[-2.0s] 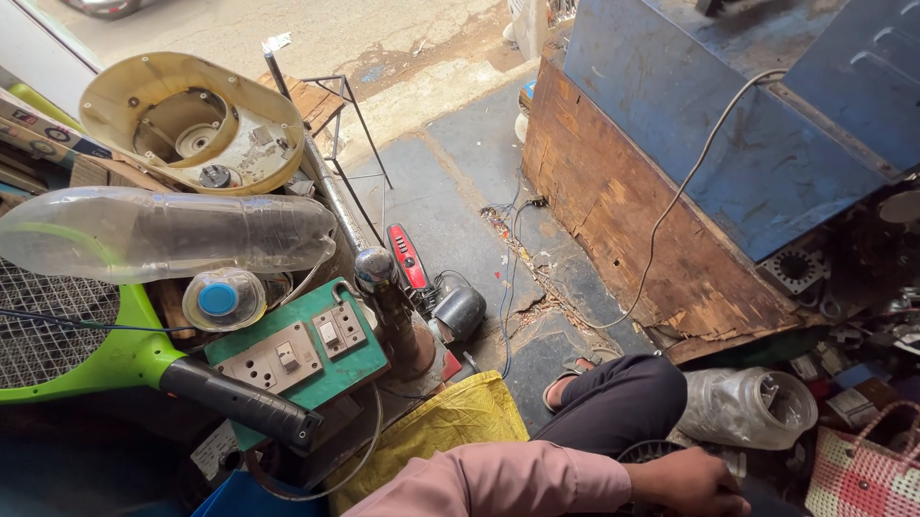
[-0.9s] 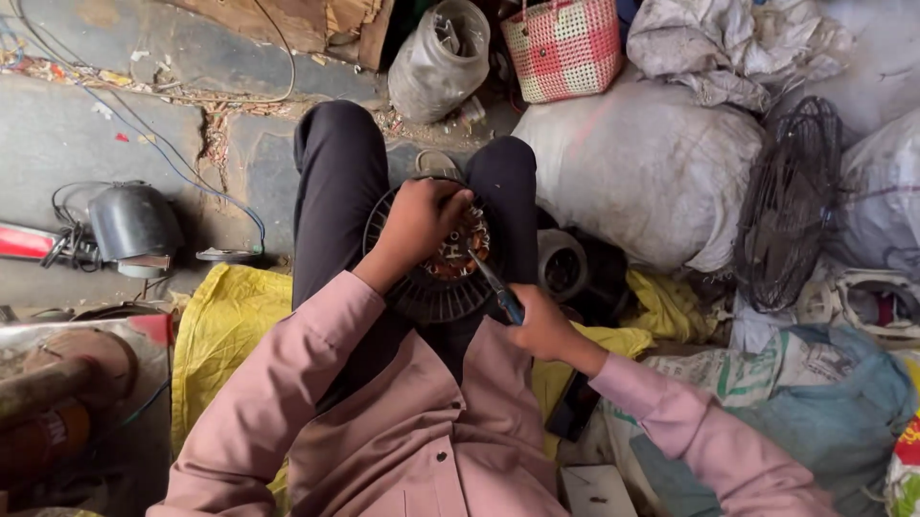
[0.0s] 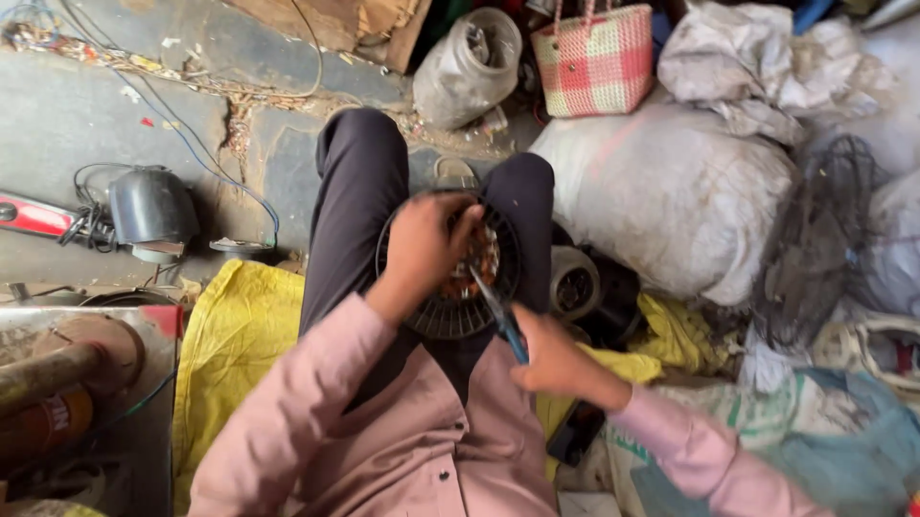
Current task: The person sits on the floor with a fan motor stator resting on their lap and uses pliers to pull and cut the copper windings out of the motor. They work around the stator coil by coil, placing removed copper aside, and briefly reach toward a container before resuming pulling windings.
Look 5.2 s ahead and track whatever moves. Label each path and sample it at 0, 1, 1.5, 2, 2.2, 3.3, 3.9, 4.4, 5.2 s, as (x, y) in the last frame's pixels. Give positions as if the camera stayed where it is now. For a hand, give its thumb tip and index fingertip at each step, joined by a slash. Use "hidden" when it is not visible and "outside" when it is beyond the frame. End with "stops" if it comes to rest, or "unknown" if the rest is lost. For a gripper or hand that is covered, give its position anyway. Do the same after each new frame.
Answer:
blue-handled pliers: (500, 313) (505, 295) (509, 277) (509, 297) (504, 311) (518, 328) (504, 338) (623, 325) (528, 259)
clump of copper wire: hidden hidden hidden (485, 301) (496, 314) (527, 313) (517, 320) (645, 313) (516, 226)
left hand: (481, 213)/(473, 209) (481, 206)/(485, 209) (464, 203)/(467, 209) (462, 200)/(447, 230) (467, 199)/(458, 226) (489, 219)/(465, 241) (487, 228)/(466, 244) (486, 236)/(471, 245) (473, 236)/(463, 235)
right hand: (512, 367)/(500, 322) (517, 349)/(508, 324) (520, 295)/(522, 274) (523, 306)/(524, 288) (516, 366)/(499, 321) (547, 398)/(525, 365) (534, 408)/(515, 375) (625, 400)/(617, 362) (535, 265)/(521, 256)

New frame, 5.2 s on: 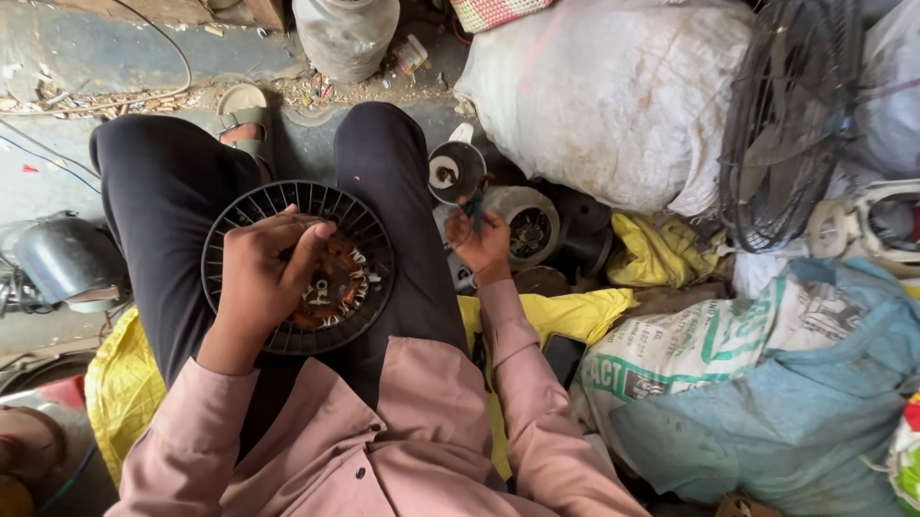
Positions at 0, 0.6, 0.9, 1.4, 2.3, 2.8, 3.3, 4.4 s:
fan motor stator with black round grille: (299, 267) (309, 249) (308, 244) (326, 253) (330, 254) stops
blue-handled pliers: (473, 205) (461, 190) (474, 196) (511, 298) (424, 329) (424, 325) (432, 321) (414, 317)
left hand: (330, 224)/(327, 223) (333, 212)/(335, 207) (336, 211)/(335, 202) (340, 205)/(346, 201) (374, 194)/(380, 179) (370, 188)/(378, 186) (369, 187)/(375, 184) (366, 187)/(369, 192)
right hand: (482, 210)/(465, 204) (451, 192)/(461, 205) (478, 198)/(466, 205) (532, 345)/(515, 320) (455, 366)/(426, 352) (454, 363)/(427, 346) (464, 358)/(437, 340) (422, 361)/(412, 332)

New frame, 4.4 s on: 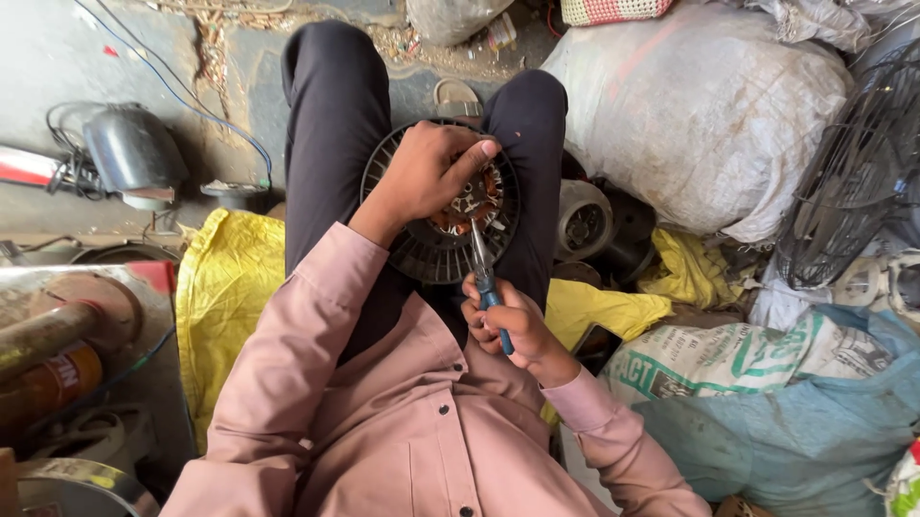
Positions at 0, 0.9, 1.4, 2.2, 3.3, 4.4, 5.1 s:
fan motor stator with black round grille: (440, 203) (440, 202) (438, 207) (441, 206) (470, 205) (437, 213) (438, 209)
blue-handled pliers: (486, 281) (488, 274) (483, 260) (488, 275) (493, 275) (501, 239) (504, 254)
small tuft of copper wire: hidden hidden hidden hidden (481, 234) (467, 242) (520, 226)
left hand: (494, 146)/(482, 153) (492, 148)/(486, 143) (487, 148)/(480, 147) (487, 145)/(484, 152) (495, 156)/(495, 157) (453, 134)/(458, 146) (465, 142)/(464, 152)
right hand: (488, 323)/(479, 295) (476, 285)/(489, 288) (469, 280)/(486, 285) (489, 320)/(487, 264) (521, 335)/(493, 309) (538, 249)/(535, 235) (521, 310)/(507, 286)

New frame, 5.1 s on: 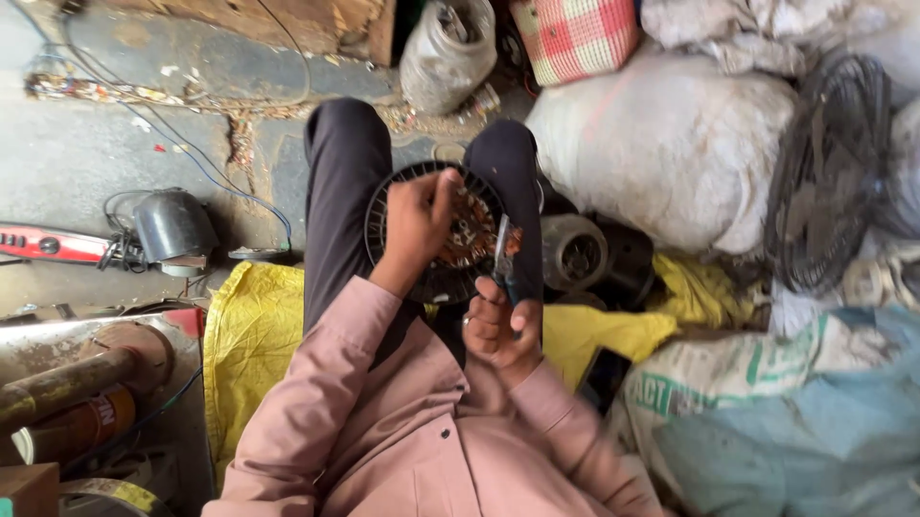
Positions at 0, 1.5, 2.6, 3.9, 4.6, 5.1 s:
blue-handled pliers: (502, 267) (533, 240) (503, 214) (524, 313) (505, 283) (482, 276)
small tuft of copper wire: (513, 240) hidden (506, 198) hidden hidden hidden
left hand: (453, 169)/(456, 180) (480, 249)/(473, 205) (484, 244)/(471, 215) (421, 206)/(429, 190) (454, 183)/(475, 175) (461, 186)/(464, 195)
right hand: (523, 317)/(509, 298) (542, 256)/(538, 250) (502, 208)/(507, 217) (540, 329)/(539, 311) (512, 285)/(511, 271) (482, 290)/(483, 281)

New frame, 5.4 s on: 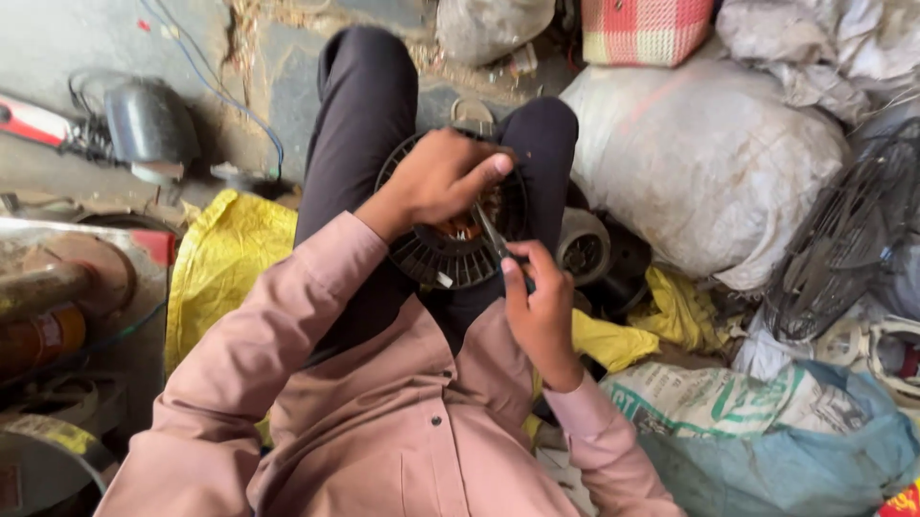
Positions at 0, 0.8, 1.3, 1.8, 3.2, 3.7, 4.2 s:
blue-handled pliers: (502, 248) (510, 262) (500, 260) (511, 259) (599, 254) (517, 322) (517, 300)
left hand: (514, 172)/(507, 174) (518, 172)/(508, 179) (520, 165)/(489, 186) (512, 151)/(499, 168) (512, 151)/(503, 155) (507, 154)/(491, 124) (520, 183)/(522, 161)
right hand: (504, 261)/(506, 252) (517, 310)/(501, 290) (498, 307)/(506, 293) (528, 288)/(537, 277) (606, 302)/(586, 280) (548, 380)/(520, 354) (550, 356)/(519, 332)

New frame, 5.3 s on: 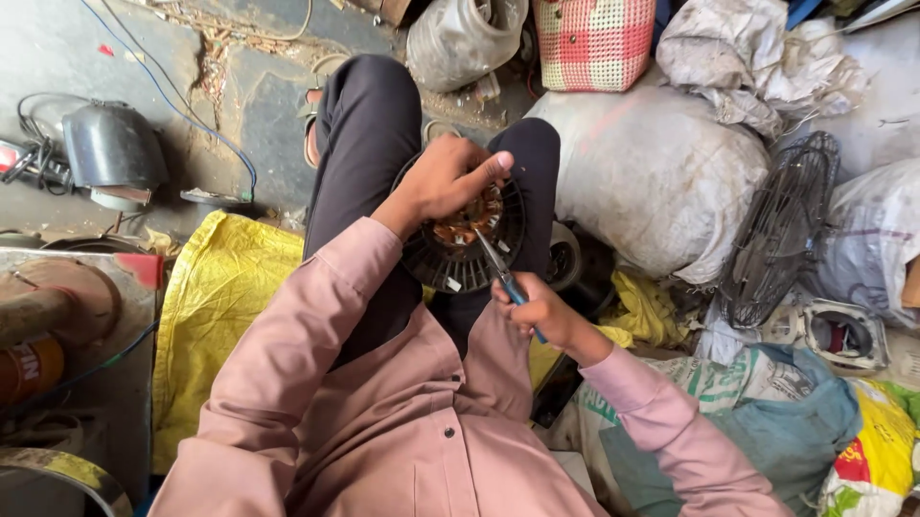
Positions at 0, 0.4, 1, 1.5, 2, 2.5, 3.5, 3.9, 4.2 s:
fan motor stator with black round grille: (457, 223) (457, 222) (448, 226) (446, 227) (450, 212) (462, 210) (472, 211) (448, 225) (441, 230)
blue-handled pliers: (505, 277) (487, 275) (489, 271) (508, 252) (504, 265) (482, 288) (490, 283) (489, 267) (510, 247)
left hand: (507, 157)/(487, 178) (500, 156)/(494, 178) (509, 167)/(485, 179) (508, 174)/(485, 184) (508, 172)/(498, 168) (507, 182)/(496, 162) (517, 207)/(511, 150) (499, 187)/(483, 151) (491, 184)/(474, 148)
right hand: (515, 315)/(510, 299) (483, 314)/(487, 301) (484, 308)/(488, 297) (509, 282)/(515, 265) (505, 320)/(492, 286) (499, 344)/(479, 311) (501, 327)/(485, 299) (499, 300)/(502, 284) (525, 261)/(523, 234)

